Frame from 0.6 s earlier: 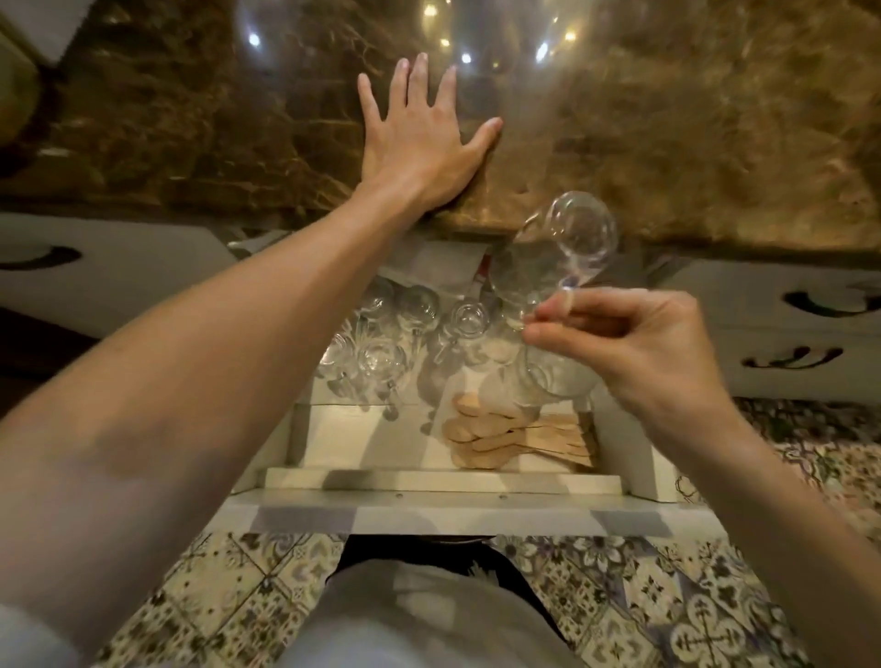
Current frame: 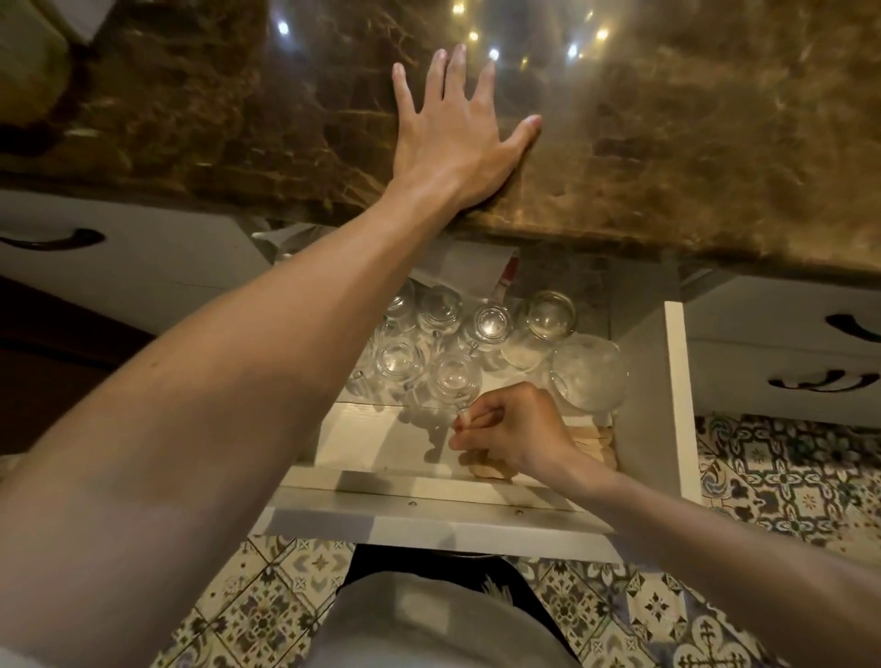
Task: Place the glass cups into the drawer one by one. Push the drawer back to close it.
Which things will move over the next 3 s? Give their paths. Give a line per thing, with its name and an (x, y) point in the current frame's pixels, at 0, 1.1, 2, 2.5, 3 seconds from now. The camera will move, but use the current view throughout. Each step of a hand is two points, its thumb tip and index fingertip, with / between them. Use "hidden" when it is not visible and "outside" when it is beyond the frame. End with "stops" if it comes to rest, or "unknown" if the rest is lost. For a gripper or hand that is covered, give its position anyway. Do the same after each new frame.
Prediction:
white drawer with black handle: (468, 434) (468, 434) (472, 410) (474, 390) (477, 335)
left hand: (530, 119)/(484, 54) (532, 120)/(486, 56) (512, 206)/(495, 143) stops
right hand: (447, 448)/(458, 434) (457, 573)/(438, 568) (499, 507)/(474, 468) (499, 491)/(483, 459) (509, 407)/(489, 380)

